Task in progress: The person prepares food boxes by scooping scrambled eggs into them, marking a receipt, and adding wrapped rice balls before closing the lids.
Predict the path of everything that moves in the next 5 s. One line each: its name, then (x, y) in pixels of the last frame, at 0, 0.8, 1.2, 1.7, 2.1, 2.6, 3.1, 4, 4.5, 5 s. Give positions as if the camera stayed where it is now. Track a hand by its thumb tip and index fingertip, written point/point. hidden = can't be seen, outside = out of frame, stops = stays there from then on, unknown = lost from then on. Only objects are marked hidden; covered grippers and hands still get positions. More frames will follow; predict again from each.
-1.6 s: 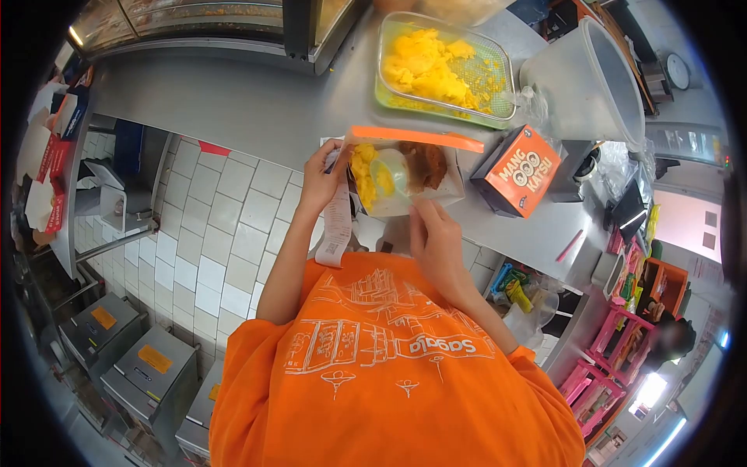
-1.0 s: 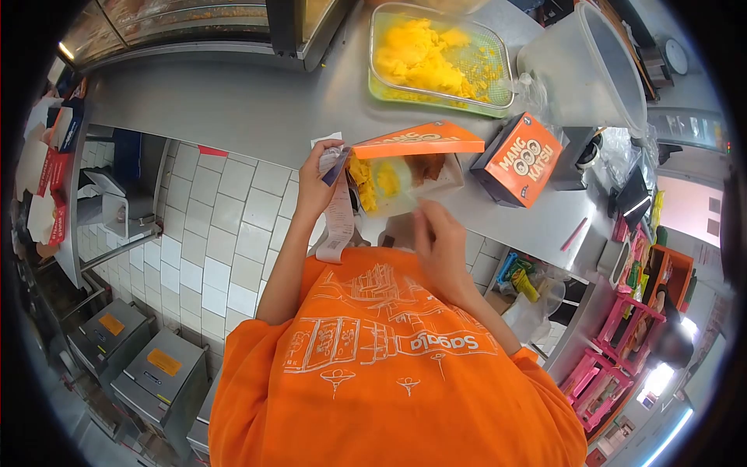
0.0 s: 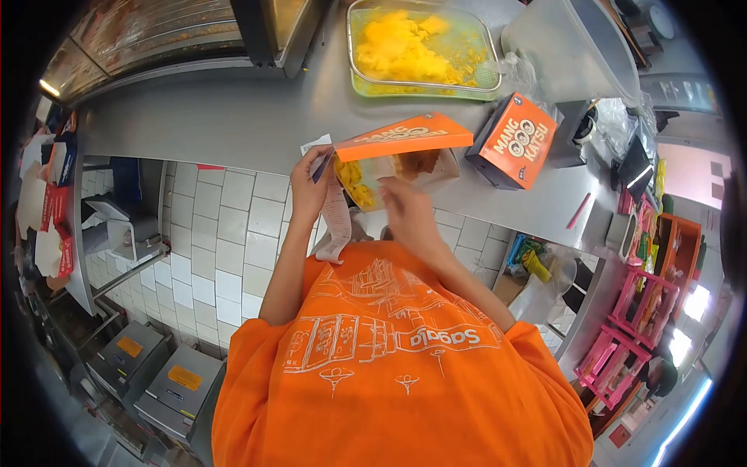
orange Mang Katsu food box: (397, 158) (400, 160) (401, 166) (401, 166) (401, 166) (401, 166) (398, 132) stops
light green plastic scoop: (378, 172) (403, 171) (428, 191) (493, 216) (578, 185) (592, 164) (602, 167) (563, 171) (533, 171) (596, 131)
long white paper receipt: (335, 210) (335, 207) (336, 232) (415, 349) (595, 453) (424, 307) (402, 251) (494, 186) (493, 188) (491, 176)
left hand: (334, 158)/(335, 152) (332, 157)/(331, 148) (330, 195)/(325, 178) (443, 369)/(333, 360) outside (415, 300)/(413, 302) (430, 201)/(419, 199) (495, 136)/(487, 134) (496, 131)/(485, 133) (500, 129)/(487, 128)
right hand: (386, 192)/(384, 184) (425, 191)/(412, 191) (463, 212)/(446, 215) (524, 234)/(509, 237) (594, 219)/(582, 213) (605, 199)/(594, 190) (613, 203)/(603, 195) (578, 197)/(567, 193) (554, 194)/(550, 185) (609, 158)/(597, 152)

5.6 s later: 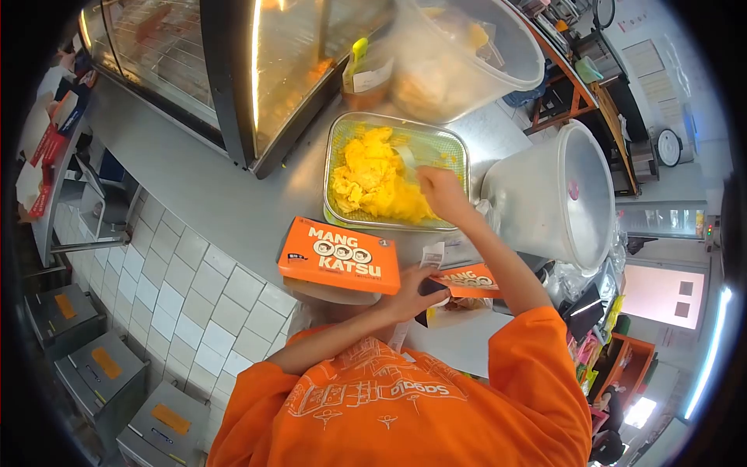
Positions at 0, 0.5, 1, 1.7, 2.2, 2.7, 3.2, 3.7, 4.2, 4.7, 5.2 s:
light green plastic scoop: (405, 162) (417, 158) (522, 235) (465, 316) (407, 138) (429, 162) (400, 147) (419, 154) (518, 304) (466, 317) (551, 308)
long white paper receipt: (430, 259) (433, 257) (418, 306) (411, 306) (416, 297) (416, 297) (413, 300) (414, 303) (412, 302) (415, 303) (424, 294)
left hand: (444, 293)/(441, 275) (447, 293)/(443, 272) (448, 269)/(440, 275) (439, 263)/(439, 271) (449, 275)/(442, 276) (451, 275)/(440, 274) (453, 272)/(439, 272) (451, 273)/(443, 274) (445, 262)/(444, 270) (443, 263)/(446, 270) (452, 279)/(450, 269)
right hand: (423, 178)/(423, 175) (437, 171)/(431, 173) (543, 267)/(532, 265) (481, 343)/(479, 335) (446, 176)/(430, 156) (457, 178)/(447, 166) (428, 172)/(418, 163) (448, 166)/(439, 162) (540, 334)/(534, 319) (474, 345)/(474, 334) (559, 344)/(555, 327)

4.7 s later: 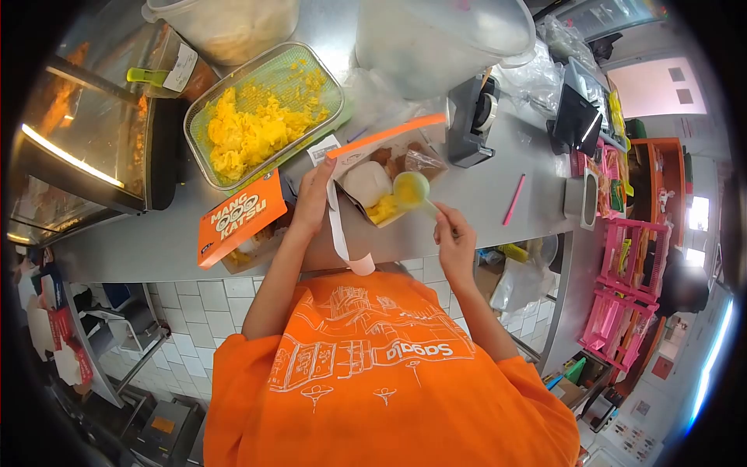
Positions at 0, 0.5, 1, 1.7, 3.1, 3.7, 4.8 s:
light green plastic scoop: (413, 193) (483, 123) (400, 204) (338, 68) (261, 90) stops
long white paper receipt: (335, 212) (338, 199) (336, 206) (342, 207) (552, 238) (538, 219) (271, 285)
left hand: (328, 157)/(350, 161) (350, 164)/(350, 156) (341, 148)/(349, 152) (353, 160)/(352, 152) (576, 207)/(584, 196) (564, 174)/(555, 157) (268, 299)/(271, 274)
right hand: (439, 218)/(433, 206) (515, 157)/(495, 139) (420, 234)/(410, 217) (355, 79)/(350, 72) (563, 273)/(558, 267) (557, 260)/(553, 250) (419, 39)/(404, 33)

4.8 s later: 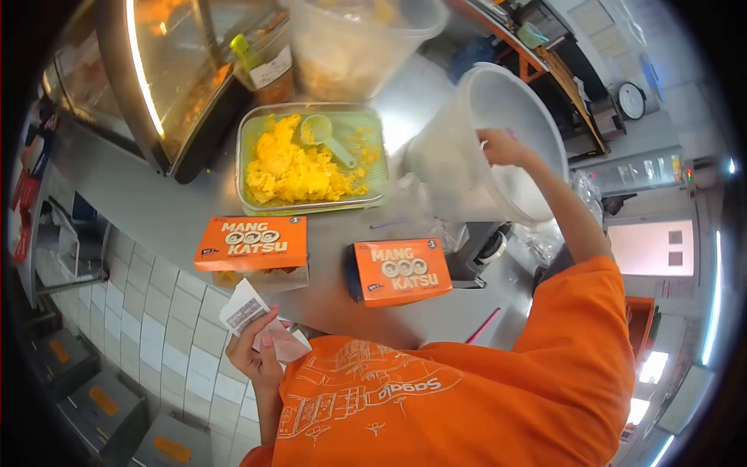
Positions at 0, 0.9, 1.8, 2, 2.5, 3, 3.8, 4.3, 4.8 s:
long white paper receipt: (264, 322) (336, 399) (234, 363) (249, 357) (332, 355) (472, 317) (480, 311) stops
pink pen: (482, 326) (482, 326) (482, 326) (482, 326) (482, 326) (482, 326) (496, 340) (489, 331) (489, 331)
small clear condiment packet: hidden (416, 264) (278, 271) stops
left hand: (260, 335)/(268, 312) (344, 397)/(349, 385) (216, 352)/(226, 344) (245, 349)/(254, 342) (352, 360)/(362, 345) (494, 327)/(498, 309) (473, 332)/(490, 302) (473, 332)/(490, 301) unknown
right hand: (474, 164)/(464, 153) (436, 285)/(429, 270) (342, 328)/(345, 318) (413, 305)/(421, 298) (435, 334)/(442, 327) (483, 341)/(486, 335) (503, 332)/(505, 332) (492, 325)/(493, 325) (495, 325)/(495, 325)

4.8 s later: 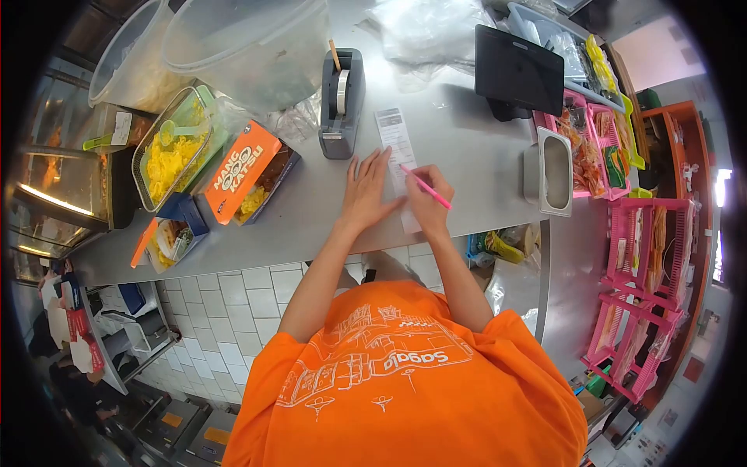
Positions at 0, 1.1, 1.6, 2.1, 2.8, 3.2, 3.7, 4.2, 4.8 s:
pink pen: (426, 187) (428, 200) (430, 198) (437, 205) (433, 207) (423, 195) (413, 194) stops
white wrapped rice ball: hidden hidden hidden hidden hidden hidden hidden (212, 198) (229, 193)
right hand: (418, 174)/(421, 175) (417, 189)/(420, 187) (416, 187)/(418, 187) (422, 194)/(424, 194) (423, 197)/(425, 198) (429, 194)/(429, 183) (437, 199)/(430, 182) (234, 178)/(225, 175) (238, 194)/(236, 177)

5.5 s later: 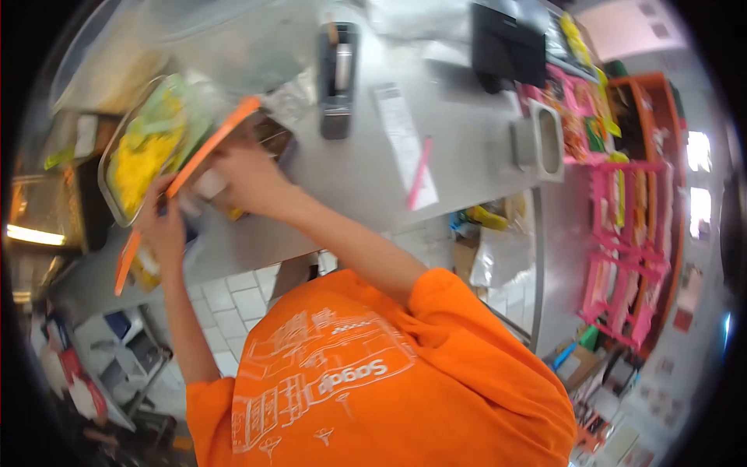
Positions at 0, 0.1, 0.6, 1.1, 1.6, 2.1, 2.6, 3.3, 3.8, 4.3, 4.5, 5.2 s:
orange Mang Katsu food box: (145, 255) (145, 255) (145, 255) (145, 255) (145, 255) (160, 242) (137, 271) (134, 280) (131, 287) (138, 275) (141, 268) (139, 269)
orange Mang Katsu food box: (233, 161) (233, 161) (232, 163) (223, 172) stops
white wrapped rice ball: (211, 182) (215, 177) (246, 207) (162, 340) (147, 316) (154, 311) (173, 347) (160, 379) (148, 371) (123, 350) (111, 340) (129, 364)
white wrapped rice ball: (147, 259) (147, 259) (147, 259) (147, 259) (146, 259) (160, 252) (134, 271) (139, 278) (137, 284) (161, 295) (162, 289) (154, 278)
left hand: (173, 190)/(173, 176) (176, 190)/(176, 175) (191, 227)/(174, 208) (173, 341)/(169, 328) (156, 317)/(152, 304) (162, 314)/(159, 299) (180, 351)/(176, 338) (165, 382)/(162, 373) (153, 375)/(151, 366) (127, 354)/(127, 345) (116, 345)/(115, 335) (133, 370)/(132, 359)
right hand: (228, 186)/(216, 167) (232, 181)/(225, 158) (267, 194)/(259, 184) (148, 307)/(148, 292) (156, 280)/(131, 243) (165, 268)/(159, 237) (141, 285)/(125, 253) (145, 283)/(128, 276) (137, 292)/(125, 276) (136, 292)/(157, 279) (137, 280)/(155, 270) (154, 284)/(141, 272)

